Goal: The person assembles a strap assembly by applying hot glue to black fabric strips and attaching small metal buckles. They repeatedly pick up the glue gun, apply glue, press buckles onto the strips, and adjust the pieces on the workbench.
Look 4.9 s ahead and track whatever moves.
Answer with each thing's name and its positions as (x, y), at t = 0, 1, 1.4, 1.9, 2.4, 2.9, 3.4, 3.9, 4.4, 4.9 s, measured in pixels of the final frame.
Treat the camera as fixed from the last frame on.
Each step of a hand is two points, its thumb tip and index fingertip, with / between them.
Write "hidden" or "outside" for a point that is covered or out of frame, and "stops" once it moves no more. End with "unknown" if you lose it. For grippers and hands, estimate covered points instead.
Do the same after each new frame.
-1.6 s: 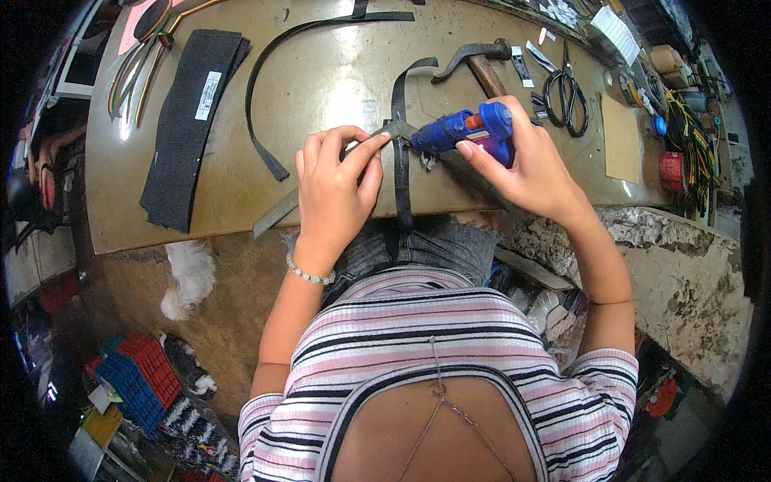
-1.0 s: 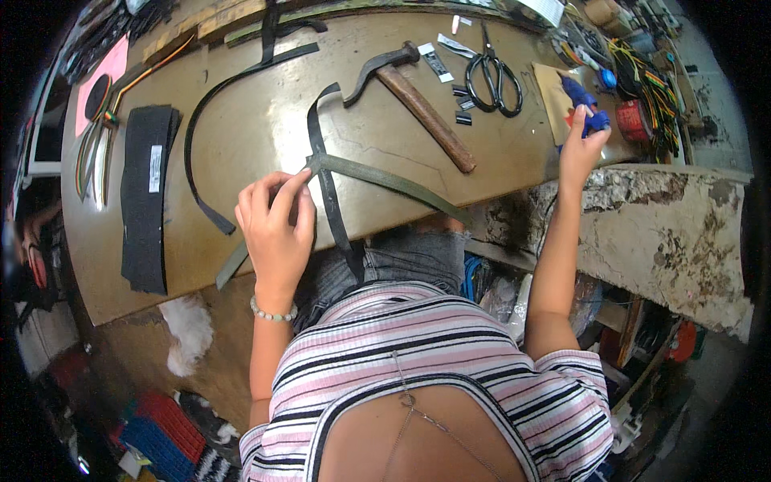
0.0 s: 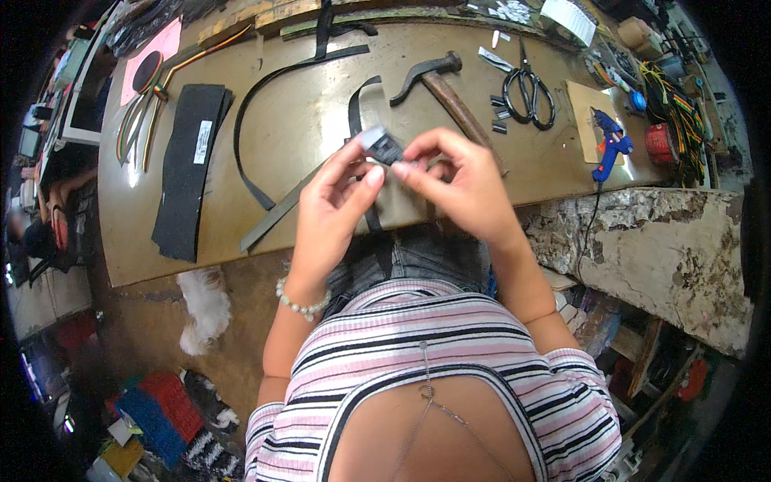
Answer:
olive green V-shaped strap: (289, 202) (289, 202) (289, 202) (289, 202) (289, 202) (289, 202) (289, 202) (289, 202) (289, 202) (348, 143)
small black-and-white label: (384, 148) (350, 186) (271, 164) (367, 220) (379, 212) (374, 207) (376, 211) (375, 212) (355, 155) (356, 147)
small black-and-white label: hidden (334, 186) (339, 193) (345, 202) (350, 210) (336, 213) (329, 222) (323, 238) (319, 178) (337, 179)
left hand: (372, 175)/(369, 148) (334, 179)/(324, 162) (263, 146)/(265, 143) (359, 213)/(363, 200) (372, 212)/(365, 195) (364, 208)/(362, 192) (358, 204)/(356, 214) (364, 214)/(360, 212) (346, 161)/(335, 165) (350, 157)/(345, 147)
right hand: (407, 167)/(416, 156) (364, 223)/(363, 200) (368, 289)/(361, 286) (377, 219)/(361, 206) (386, 201)/(368, 180) (388, 209)/(375, 198) (386, 210)/(374, 203) (383, 212)/(373, 205) (359, 154)/(369, 153) (358, 147)/(373, 146)

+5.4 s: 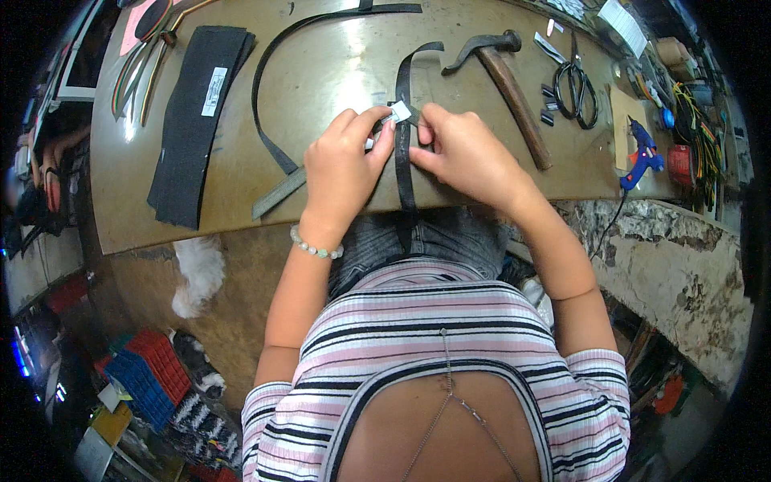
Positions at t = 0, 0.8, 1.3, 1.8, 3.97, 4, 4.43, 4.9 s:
blue hot glue gun: (643, 152) (643, 152) (643, 152) (643, 152) (643, 152) (643, 152) (644, 148) (541, 77)
wooden-handled hammer: (507, 88) (507, 88) (507, 88) (504, 109) (547, 118) stops
olive green V-shaped strap: (410, 116) (395, 114) (410, 115) (168, 114) stops
black fabric strip: (402, 160) (422, 114) (403, 76) (134, 126) stops
black fabric strip: (266, 53) (266, 53) (266, 53) (266, 53) (391, 93) (390, 96) (395, 104) (393, 94)
small black-and-white label: (400, 112) (395, 118) (276, 112) (165, 127) stops
small black-and-white label: (370, 142) (372, 146) (357, 143) (341, 139) hidden hidden (361, 188) hidden
left hand: (389, 128)/(385, 117) (393, 128)/(388, 116) (399, 125)/(397, 103) (352, 108)/(356, 86) (405, 209)/(401, 185) stops
right hand: (414, 152)/(432, 137) (418, 101)/(407, 90) (433, 18)/(443, 2) (484, 113)/(491, 123) (372, 11)/(390, 3) (371, 8)/(389, 1) (640, 147)/(653, 170) (560, 97)/(565, 73)

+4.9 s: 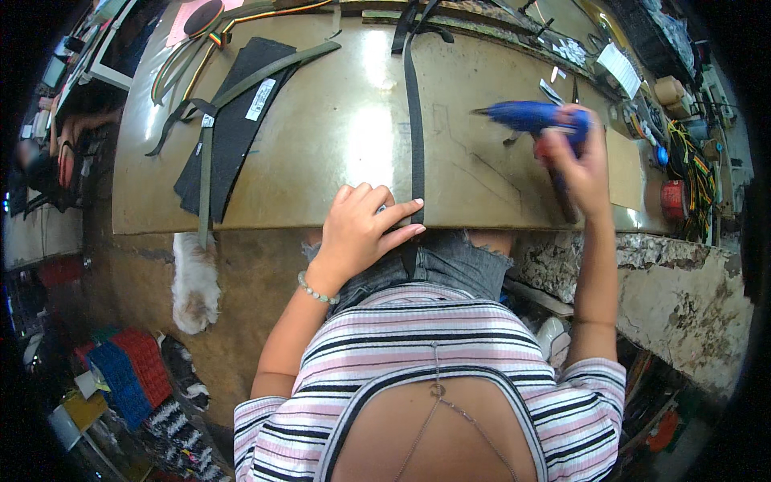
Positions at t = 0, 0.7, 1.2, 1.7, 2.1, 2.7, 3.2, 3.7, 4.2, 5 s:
blue hot glue gun: (542, 118) (474, 102) (547, 94) (625, 172) (629, 171) (629, 171) (629, 171) (629, 171) (629, 171) (485, 109)
olive green V-shaped strap: hidden hidden hidden hidden (190, 41) (441, 45) (416, 120) stops
left hand: (415, 230)/(415, 205) (416, 231)/(419, 205) (422, 234)/(419, 199) (187, 4)/(178, 14) (188, 32)/(179, 33) (364, 83)/(354, 73) (376, 136)/(362, 140) (378, 146)/(371, 138) (382, 153)/(407, 129) (399, 136)/(398, 128)
right hand: (557, 135)/(563, 114) (468, 115)/(483, 92) (551, 120)/(562, 96) (619, 190)/(624, 208) (644, 193)/(643, 190) (468, 79)/(472, 56) (428, 125)/(432, 119) (427, 133)/(427, 126) (588, 150)/(607, 157) (483, 128)/(495, 111)

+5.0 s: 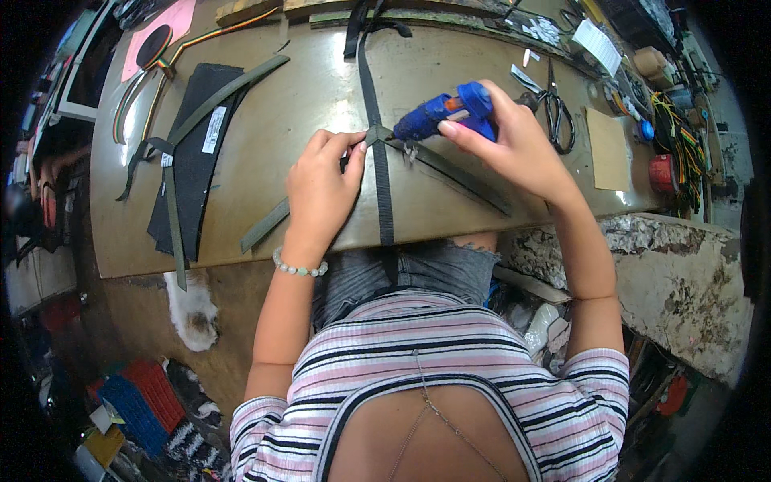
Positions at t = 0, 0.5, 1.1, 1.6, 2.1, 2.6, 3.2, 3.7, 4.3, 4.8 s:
blue hot glue gun: (448, 112) (431, 96) (557, 96) (622, 164) stops
black fabric strip: (381, 163) (381, 163) (381, 163) (381, 163) (381, 163) (381, 163) (381, 163) (381, 163) (381, 163) (384, 183)
olive green V-shaped strap: (377, 134) (377, 132) (376, 141) (381, 159) stops
small black folded tag: hidden hidden hidden (511, 143) (512, 146) (497, 171) (447, 201) (369, 164) (371, 160) (375, 158)
left hand: (361, 148)/(360, 138) (362, 146)/(361, 139) (359, 155)/(357, 145) (355, 172)/(353, 159) (342, 178)/(343, 169) (363, 205)/(364, 195) (438, 214)/(434, 200) (363, 169)/(354, 173) (370, 166)/(358, 155) (370, 164)/(366, 155)
right hand: (449, 133)/(462, 110) (422, 113)/(449, 91) (565, 122)/(561, 114) (510, 157)/(516, 152) (511, 156)/(517, 155) (496, 178)/(500, 171) (456, 207)/(442, 200) (424, 172)/(423, 169) (415, 177)/(417, 174) (399, 253)/(384, 237)

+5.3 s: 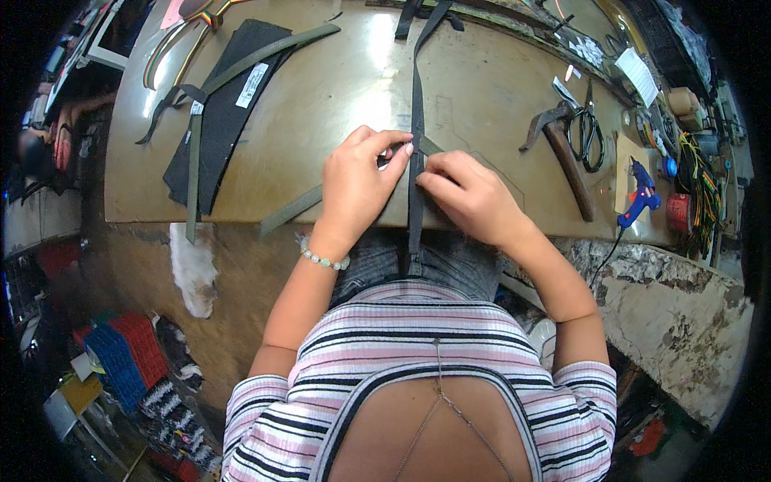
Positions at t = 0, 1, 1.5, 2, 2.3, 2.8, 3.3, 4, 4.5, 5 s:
wooden-handled hammer: (565, 158) (565, 158) (565, 158) (565, 158) (565, 158) (568, 140) (481, 160) (539, 124) stops
black fabric strip: (417, 157) (422, 127) (422, 116) (417, 101) (416, 105) (416, 109) (414, 85) (430, 83) (445, 88) (465, 90)
olive green V-shaped strap: (422, 142) (422, 147) (420, 143) (417, 144) (412, 149) (423, 145) (417, 145) (433, 115) (417, 127) (449, 144)
small black-and-white label: hidden hidden hidden hidden (375, 151) (370, 148) (365, 146) (366, 158) (411, 173) hidden
left hand: (406, 152)/(405, 137) (405, 156)/(406, 140) (412, 149)/(408, 133) (410, 153)/(417, 130) (393, 144)/(397, 129) (402, 151)/(402, 139) (381, 134)/(377, 125) (396, 147)/(384, 150) (436, 168)/(428, 157) (430, 146)/(414, 147)
right hand: (434, 192)/(427, 180) (421, 129)/(432, 132) (419, 127)/(435, 126) (435, 151)/(423, 131) (437, 175)/(413, 148) (566, 149)/(578, 142) (460, 175)/(472, 162) (480, 123)/(469, 115) (420, 129)/(419, 145) (453, 123)/(438, 102)

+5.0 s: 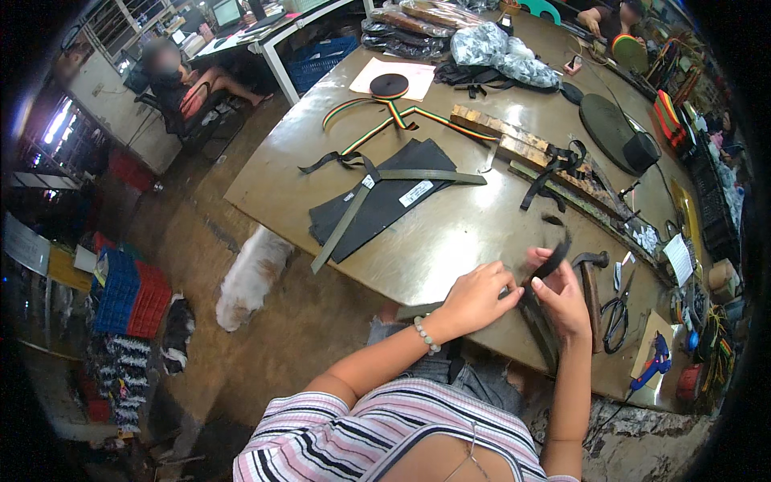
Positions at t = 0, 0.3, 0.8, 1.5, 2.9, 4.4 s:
blue hot glue gun: (658, 360) (658, 360) (658, 360) (658, 360) (557, 274) (655, 364)
black fabric strip: (552, 260) (512, 272) (506, 292) (503, 299) stops
olive green V-shaped strap: (528, 295) (511, 298) (512, 276) (514, 280) (510, 279) (523, 286)
small black-and-white label: hidden hidden hidden (480, 263) (480, 299) (495, 325)
left hand: (515, 293)/(503, 290) (501, 278)/(496, 272) (499, 276)/(505, 266) (497, 279)/(507, 272) (489, 294)/(499, 280) (507, 332)/(523, 274)
right hand: (536, 281)/(532, 264) (517, 286)/(522, 258) (511, 294)/(511, 282) (511, 309)/(507, 296) (553, 281)/(567, 270) (512, 334)/(514, 322)

